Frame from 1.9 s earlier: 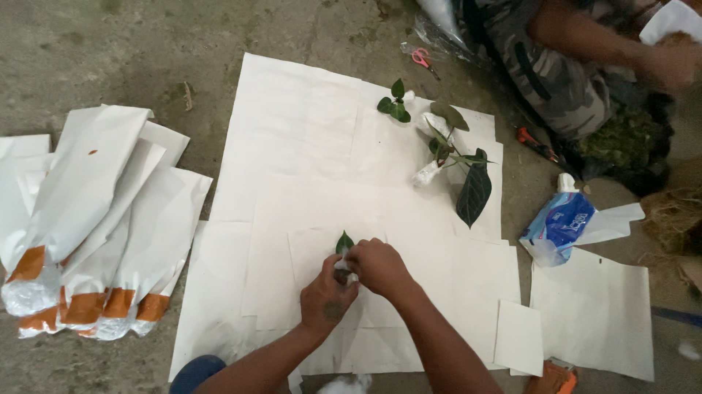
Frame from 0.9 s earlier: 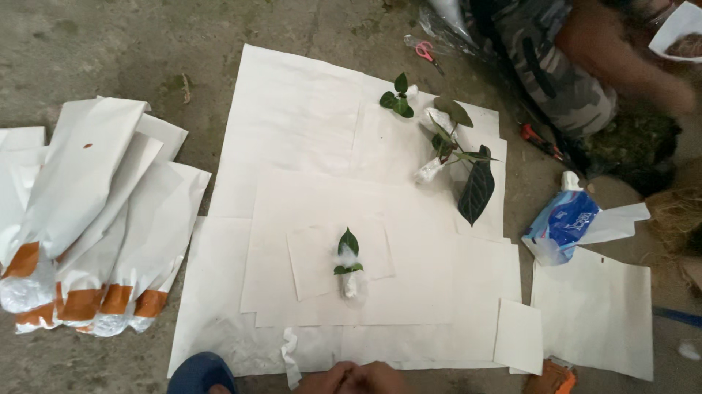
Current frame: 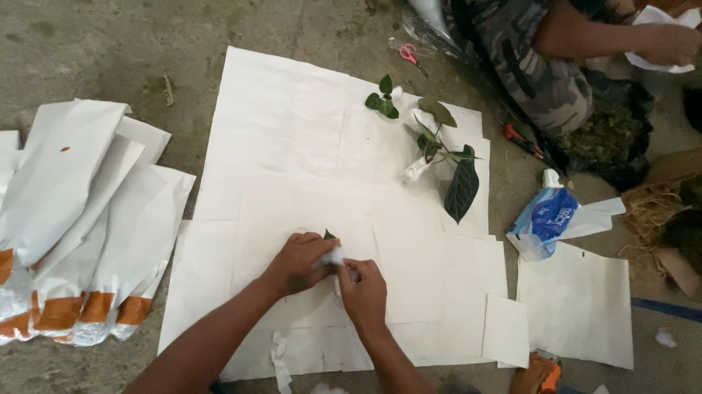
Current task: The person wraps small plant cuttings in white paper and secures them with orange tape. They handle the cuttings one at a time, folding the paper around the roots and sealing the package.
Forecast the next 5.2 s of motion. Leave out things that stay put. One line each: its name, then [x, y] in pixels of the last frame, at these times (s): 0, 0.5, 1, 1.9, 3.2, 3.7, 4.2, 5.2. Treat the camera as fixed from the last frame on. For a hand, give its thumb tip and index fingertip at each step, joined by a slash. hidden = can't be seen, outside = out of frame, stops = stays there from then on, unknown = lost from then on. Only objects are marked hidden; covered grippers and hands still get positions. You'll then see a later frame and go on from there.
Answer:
small plant cutting with wrapped roots: [335, 266] [335, 269] [344, 278] [342, 274] [340, 269] [341, 272] [340, 281] [336, 275]
left hand: [332, 271]/[337, 244] [333, 273]/[339, 238] [335, 275]/[341, 254] [331, 288]/[341, 265] [335, 267]/[333, 263] [332, 269]/[336, 265] [332, 272]/[334, 264] [324, 284]/[334, 268]
right hand: [339, 268]/[345, 263] [339, 258]/[344, 258] [337, 292]/[349, 278] [335, 292]/[346, 267] [334, 293]/[359, 261] [340, 287]/[354, 270] [350, 275]/[348, 269] [340, 266]/[343, 260]

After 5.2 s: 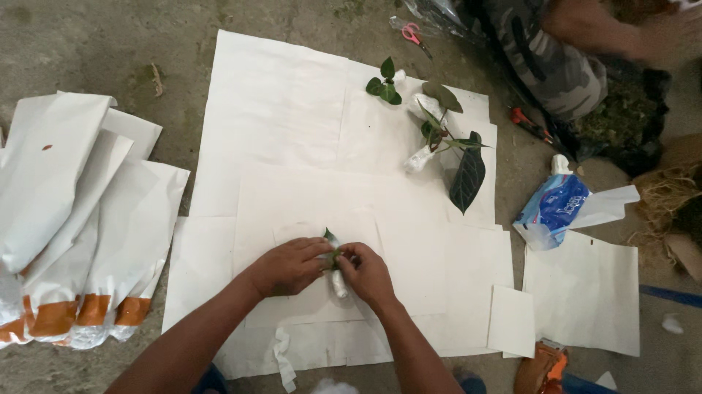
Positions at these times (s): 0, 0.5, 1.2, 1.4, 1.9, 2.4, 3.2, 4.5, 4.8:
small white wrapping paper: [349, 238] [352, 253] [343, 248] [333, 248] [328, 247] [318, 257] [328, 253] [332, 247] [363, 241]
left hand: [323, 278]/[332, 261] [334, 265]/[334, 259] [333, 268]/[336, 260] [330, 270]/[332, 261] [323, 261]/[327, 253] [308, 296]/[279, 257] [321, 280]/[321, 273] [331, 294]/[334, 279] [329, 292]/[334, 279]
right hand: [339, 258]/[342, 252] [363, 254]/[377, 245] [349, 271]/[355, 266] [334, 284]/[338, 269] [335, 287]/[333, 270] [333, 290]/[330, 271] [328, 292]/[323, 276] [344, 238]/[353, 228] [412, 280]/[412, 265]

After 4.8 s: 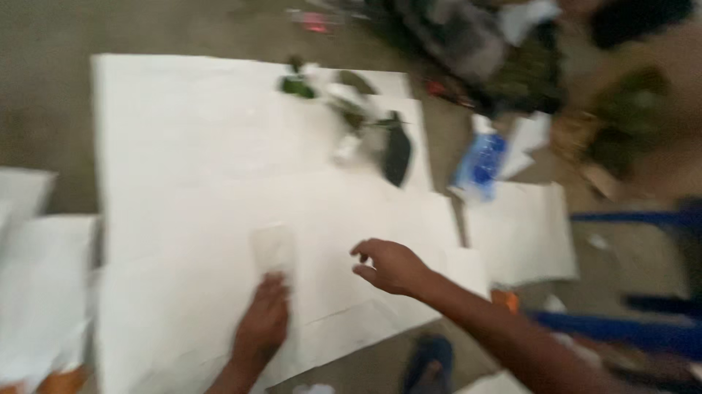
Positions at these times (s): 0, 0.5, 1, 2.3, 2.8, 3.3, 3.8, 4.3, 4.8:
piece of orange tape: hidden [680, 370] [677, 377] [280, 266] [282, 264] [279, 266] stops
right hand: [359, 271]/[357, 256] [617, 321]/[619, 328] [682, 377]/[689, 379] [293, 264]/[301, 261] [285, 263]/[305, 243] [284, 272]/[302, 264] [295, 258]/[299, 247] [294, 261]/[295, 253] [293, 251]/[292, 245]

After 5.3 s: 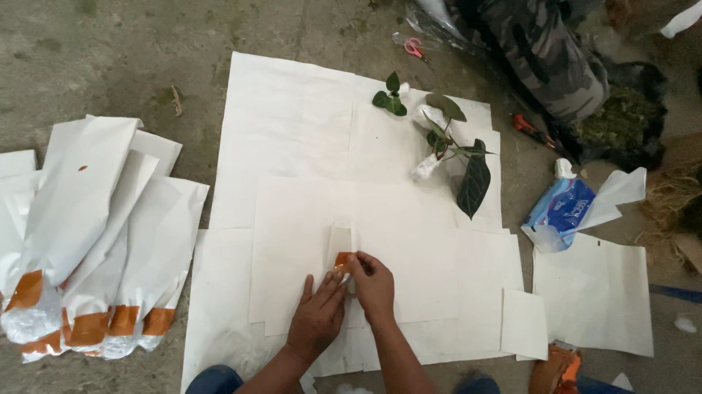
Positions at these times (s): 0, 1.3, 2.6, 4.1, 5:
small white wrapping paper: [341, 256] [327, 294] [321, 272] [303, 257] [333, 284]
piece of orange tape: [344, 262] hidden [327, 269] [309, 256] hidden
left hand: [340, 302]/[343, 284] [336, 301]/[326, 273] [314, 252]/[322, 260] [292, 239]/[303, 242] [347, 305]/[341, 275]
right hand: [351, 257]/[356, 254] [347, 304]/[344, 286] [347, 281]/[345, 272] [343, 290]/[344, 278] [352, 285]/[341, 261]

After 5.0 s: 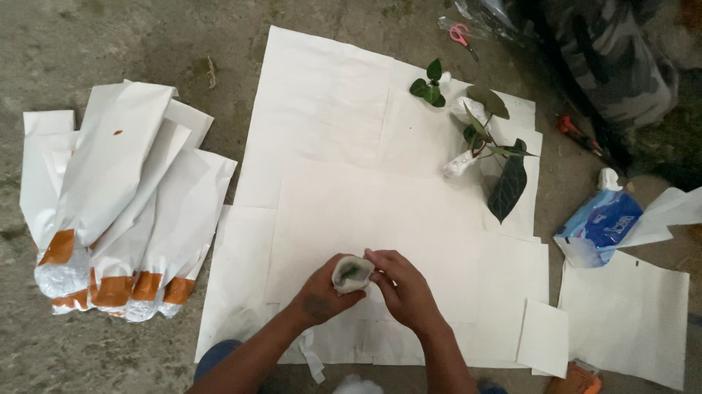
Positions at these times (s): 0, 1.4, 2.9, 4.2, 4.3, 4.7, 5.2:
small white wrapping paper: [352, 274] [366, 273] [325, 231] [342, 263] [351, 276] [359, 284] [364, 291]
piece of orange tape: hidden [365, 282] [329, 229] hidden hidden hidden hidden
left hand: [364, 296]/[361, 265] [357, 267]/[363, 260] [340, 237]/[334, 227] [360, 277]/[353, 256] [366, 290]/[359, 261] [372, 294]/[365, 265] [371, 298]/[368, 269]
right hand: [371, 277]/[363, 251] [378, 271]/[372, 266] [340, 281]/[352, 273] [361, 285]/[372, 250] [362, 291]/[367, 252] [364, 294]/[358, 261] [365, 303]/[361, 274]

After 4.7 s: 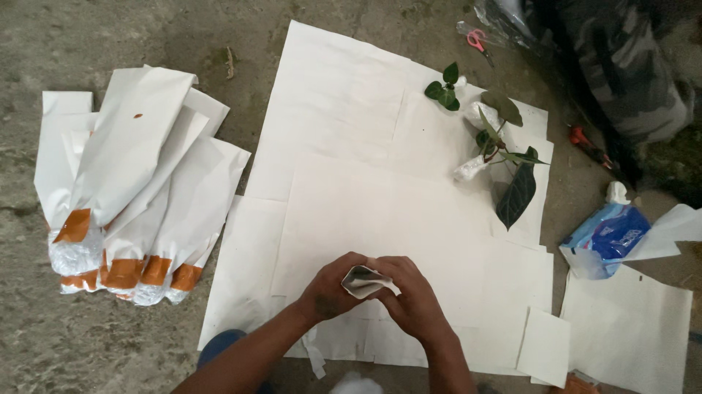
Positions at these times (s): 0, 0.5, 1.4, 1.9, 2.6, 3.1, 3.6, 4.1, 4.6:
small white wrapping paper: [367, 282] [372, 289] [377, 277] [371, 274] [378, 267] [369, 265] [334, 255] [346, 255] [361, 263]
piece of orange tape: hidden hidden hidden hidden hidden [372, 273] [339, 261] [350, 261] [365, 267]
left hand: [379, 293]/[374, 264] [378, 297]/[376, 268] [365, 279]/[374, 270] [348, 273]/[358, 275] [366, 269]/[375, 257] [343, 259]/[366, 256] [335, 239]/[331, 237] [334, 250]/[347, 243] [346, 258]/[361, 249]
right hand: [372, 293]/[368, 259] [372, 302]/[370, 273] [392, 282]/[387, 277] [391, 280]/[382, 278] [392, 264]/[392, 256] [496, 275]/[504, 273] outside outside outside

